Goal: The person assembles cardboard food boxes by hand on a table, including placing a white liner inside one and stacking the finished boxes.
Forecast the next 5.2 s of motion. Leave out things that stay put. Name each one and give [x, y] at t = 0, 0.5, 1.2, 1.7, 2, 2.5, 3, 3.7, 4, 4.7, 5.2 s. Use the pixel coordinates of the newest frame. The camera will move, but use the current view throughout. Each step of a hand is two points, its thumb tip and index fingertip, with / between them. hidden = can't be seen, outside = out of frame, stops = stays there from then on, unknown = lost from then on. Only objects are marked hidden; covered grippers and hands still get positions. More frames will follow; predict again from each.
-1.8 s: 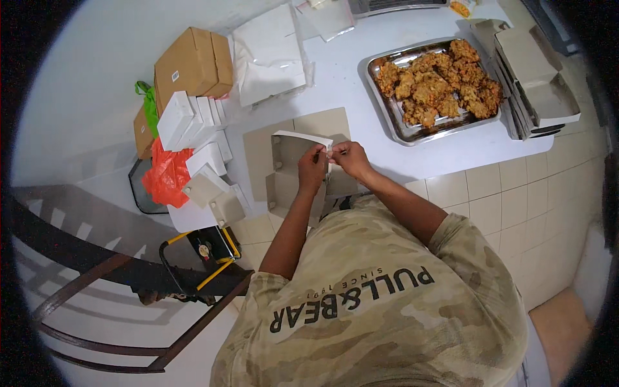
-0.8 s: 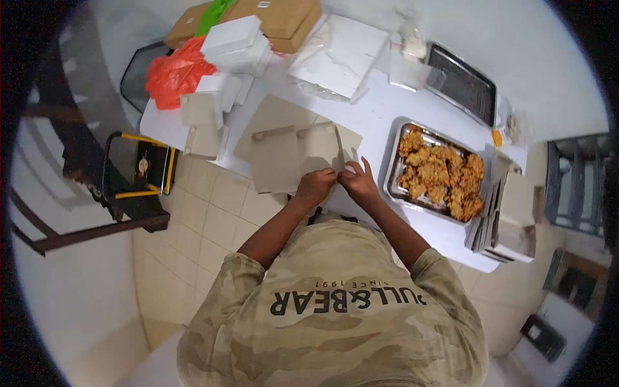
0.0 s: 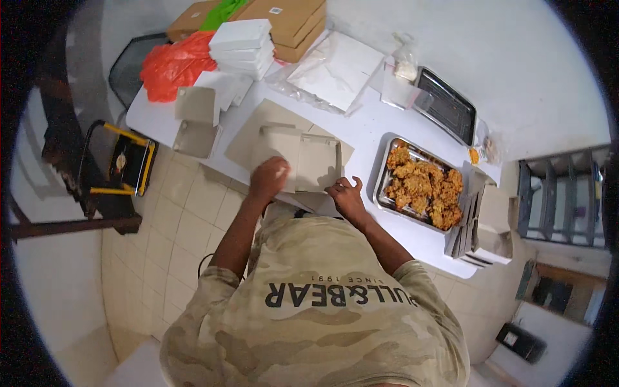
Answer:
white cardboard clamshell food box: [298, 161] [296, 156] [285, 149] [270, 164] [265, 164] [260, 169] [262, 170] [268, 168] stops
pack of clear plastic sheets: [405, 94] [405, 94] [405, 94] [405, 94] [400, 99] [395, 95] [395, 95] [396, 95] [391, 93] [400, 96] [401, 95]
left hand: [287, 169]/[285, 167] [243, 174]/[242, 173] [268, 180]/[264, 172] [252, 186]/[243, 178] [249, 188]/[238, 181] [247, 189]/[233, 183] [249, 188]/[236, 183] [253, 187]/[241, 181] stops
right hand: [336, 195]/[328, 190] [298, 203]/[300, 196] [302, 189]/[304, 188] [408, 126]/[412, 125] [414, 105]/[417, 112] [406, 101]/[414, 106] [410, 104]/[414, 107] [412, 107]/[412, 104] [411, 102]/[413, 103] [419, 106]/[421, 105] [420, 105]/[421, 104]

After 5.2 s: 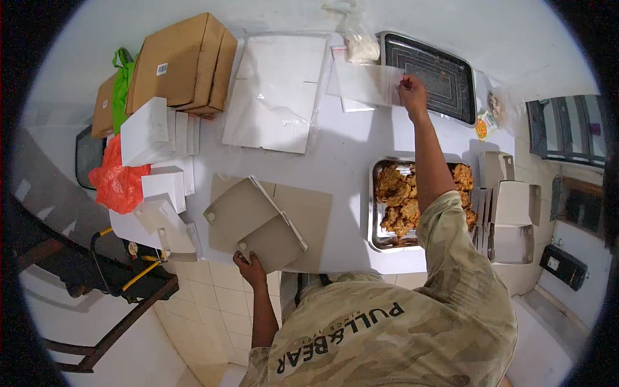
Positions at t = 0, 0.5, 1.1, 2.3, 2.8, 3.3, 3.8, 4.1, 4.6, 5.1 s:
white cardboard clamshell food box: [255, 224] [257, 223] [259, 223] [259, 226] [259, 223] [260, 218] [263, 211] [266, 211] [261, 225] [261, 225]
clear plastic liner sheet: hidden hidden hidden hidden [383, 82] [416, 58] [454, 16] [440, 33] [270, 311] [250, 302]
pack of clear plastic sheets: [368, 83] [363, 83] [369, 82] [361, 81] [377, 80] [410, 60] [355, 101] stops
left hand: [251, 253]/[239, 250] [250, 253]/[240, 251] [254, 252]/[243, 251] [250, 255]/[243, 255] [247, 255]/[243, 252] [253, 248]/[246, 247] [257, 243]/[251, 241] [254, 242]/[245, 238] [210, 278]/[259, 249] [246, 294]/[270, 283]
right hand: [397, 83]/[398, 80] [389, 82]/[392, 81] [398, 88]/[398, 86] [383, 82]/[389, 85] [409, 75]/[410, 77] [431, 31]/[429, 28] outside outside [268, 288]/[269, 281] [268, 311]/[270, 302]

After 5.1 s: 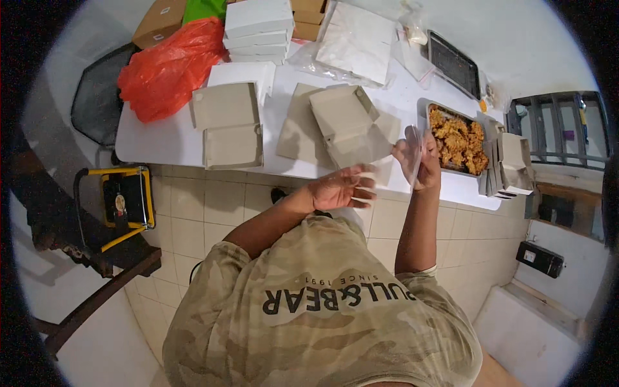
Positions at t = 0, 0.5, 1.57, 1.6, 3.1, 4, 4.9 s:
clear plastic liner sheet: [387, 160] [264, 147] [369, 162] [371, 162] [351, 153] [346, 154] [348, 148]
clear plastic liner sheet: hidden [246, 153] [233, 141] [235, 141] [230, 147] stops
left hand: [353, 178]/[372, 170] [214, 156]/[219, 156] [212, 142]/[204, 136] [212, 141]/[203, 135] [331, 180]/[311, 166] [332, 181]/[317, 167] [333, 180]/[317, 164]
right hand: [424, 148]/[419, 146] [294, 135]/[291, 136] [387, 145]/[383, 147] [391, 146]/[386, 147] [371, 148]/[376, 138] [340, 181]/[342, 157] [342, 175]/[338, 160]

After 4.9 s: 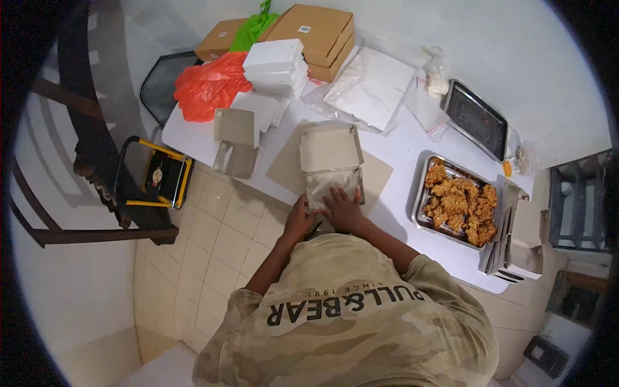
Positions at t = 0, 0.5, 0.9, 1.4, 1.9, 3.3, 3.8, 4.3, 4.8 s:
clear plastic liner sheet: [235, 160] [235, 160] [235, 160] [235, 160] [235, 160] [245, 161] [249, 162] [248, 163] [239, 162]
left hand: [316, 214]/[307, 197] [315, 212]/[322, 195] [317, 213]/[323, 199] [315, 212]/[322, 198] [309, 212]/[314, 200] [243, 172]/[238, 157] [249, 182]/[247, 162] [250, 184]/[251, 161] [228, 166]/[231, 155]
right hand: [323, 212]/[326, 198] [327, 219]/[329, 204] [333, 209]/[336, 199] [340, 202]/[346, 191] [337, 223]/[337, 212] [256, 189]/[253, 172] [258, 187]/[267, 176] [251, 184]/[265, 174] [265, 180]/[272, 174]

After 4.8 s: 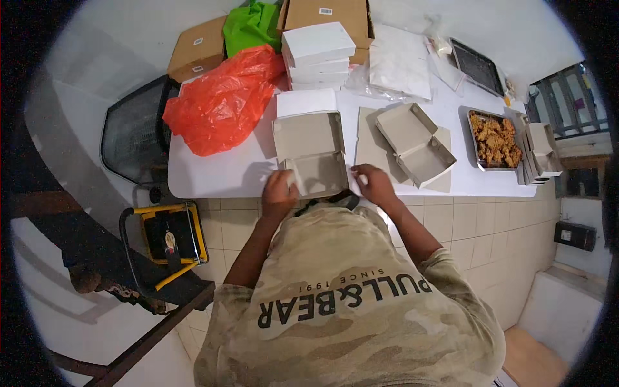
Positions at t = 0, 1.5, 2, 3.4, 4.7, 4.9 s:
white cardboard clamshell food box: [312, 155] [308, 154] [309, 152] [311, 156] [456, 230] [460, 215]
clear plastic liner sheet: [317, 174] [311, 173] [313, 172] [315, 177] [444, 249] [451, 233]
left hand: [296, 185]/[291, 171] [291, 187]/[285, 173] [291, 187]/[285, 171] [289, 195]/[286, 177] [439, 239]/[435, 230] [445, 224]/[440, 217]
right hand: [352, 182]/[351, 172] [340, 181]/[344, 161] [343, 178]/[345, 161] [346, 188]/[347, 175] [454, 276]/[457, 265] [461, 262]/[461, 250]

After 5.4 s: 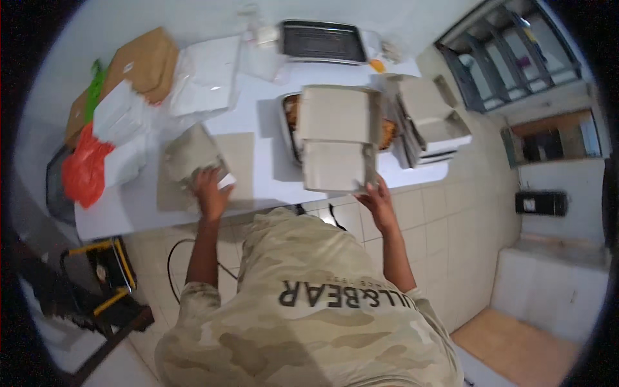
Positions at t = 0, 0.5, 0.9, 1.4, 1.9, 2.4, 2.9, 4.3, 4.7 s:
white cardboard clamshell food box: [197, 160] [193, 158] [216, 179] [225, 175] [259, 104] [435, 80] [442, 96] stops
white cardboard clamshell food box: [339, 139] [297, 154] [420, 95] [429, 101] [435, 115] stops
clear plastic liner sheet: [337, 166] [310, 179] [424, 122] [437, 119] [439, 117] hidden hidden hidden hidden
left hand: [228, 186]/[217, 170] [221, 196]/[216, 191] [247, 210]/[239, 206] [259, 211]/[253, 205] [296, 145]/[296, 135] [461, 111]/[460, 101] [454, 109]/[451, 100] [439, 88]/[435, 77] [324, 114]/[315, 111]
right hand: [369, 185]/[371, 172] [347, 179]/[341, 166] [464, 131]/[457, 126] [464, 114]/[464, 116] [434, 151]/[434, 147] [380, 224]/[378, 222] [401, 197]/[397, 193] [428, 163]/[438, 148] [431, 156]/[432, 139]

